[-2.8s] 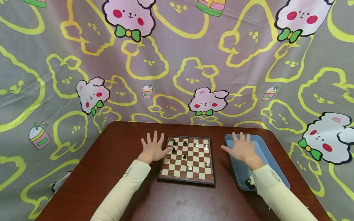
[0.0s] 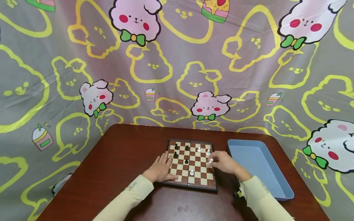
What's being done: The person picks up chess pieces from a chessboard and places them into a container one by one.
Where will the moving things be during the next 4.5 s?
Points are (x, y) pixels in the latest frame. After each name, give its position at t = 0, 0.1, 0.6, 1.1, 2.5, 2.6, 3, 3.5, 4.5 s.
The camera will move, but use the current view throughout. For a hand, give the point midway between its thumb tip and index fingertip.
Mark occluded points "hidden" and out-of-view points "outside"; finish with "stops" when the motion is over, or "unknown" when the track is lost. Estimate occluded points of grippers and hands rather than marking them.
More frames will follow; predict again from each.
small white chess piece: (211, 161) (212, 160) (224, 151) (234, 146) (232, 151) stops
right hand: (209, 163) (210, 161) (221, 154) (232, 148) (237, 150) (236, 149) (229, 145) (216, 148) (208, 153)

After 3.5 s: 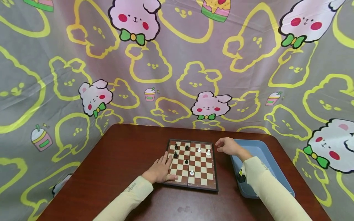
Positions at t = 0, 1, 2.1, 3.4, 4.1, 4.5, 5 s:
tall white chess piece: (209, 152) (209, 152) (208, 153) (210, 148) (216, 145) (222, 145) (228, 147)
right hand: (217, 148) (208, 153) (207, 155) (209, 149) (215, 147) (220, 147) (226, 149)

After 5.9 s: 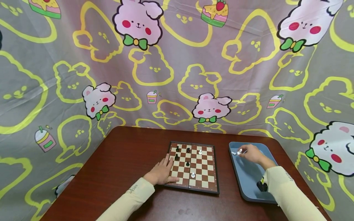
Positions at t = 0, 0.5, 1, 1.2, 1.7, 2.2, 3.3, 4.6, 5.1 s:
tall white chess piece: (240, 152) (243, 154) (245, 156) (245, 156) (243, 158) stops
right hand: (239, 155) (243, 158) (244, 159) (244, 159) (245, 159) (240, 156) (212, 152) (201, 152) (199, 153)

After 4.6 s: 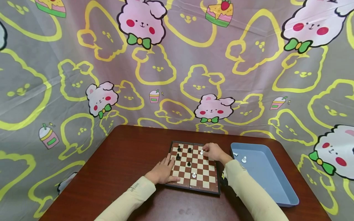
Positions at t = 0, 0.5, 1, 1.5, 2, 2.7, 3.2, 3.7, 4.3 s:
white chess piece: (201, 152) (202, 152) (202, 152) (203, 152) (209, 152) (220, 151) (230, 152) (239, 154) (244, 157)
right hand: (202, 152) (201, 154) (201, 155) (202, 155) (208, 154) (219, 153) (229, 154) (237, 157) (243, 159)

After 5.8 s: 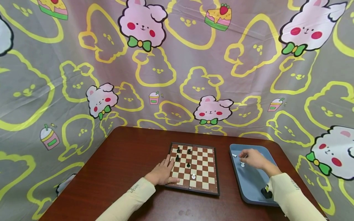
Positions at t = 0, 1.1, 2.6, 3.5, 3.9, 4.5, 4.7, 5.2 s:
white chess piece: (194, 176) (194, 176) (194, 176) (194, 174) (198, 170) (206, 163) (209, 161) (217, 157)
right hand: (239, 160) (210, 165) (194, 178) (193, 177) (197, 172) (204, 165) (208, 163) (216, 159)

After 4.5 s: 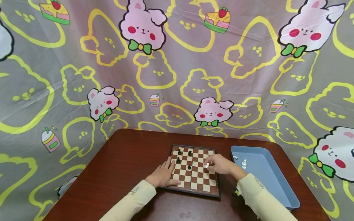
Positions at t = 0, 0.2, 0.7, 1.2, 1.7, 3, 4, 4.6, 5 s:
white chess piece: (207, 165) (210, 163) (218, 159) (226, 155) (237, 153) (250, 161) (246, 169) stops
right hand: (205, 167) (208, 165) (217, 161) (225, 157) (234, 156) (248, 164) (241, 161) (231, 158) (225, 158)

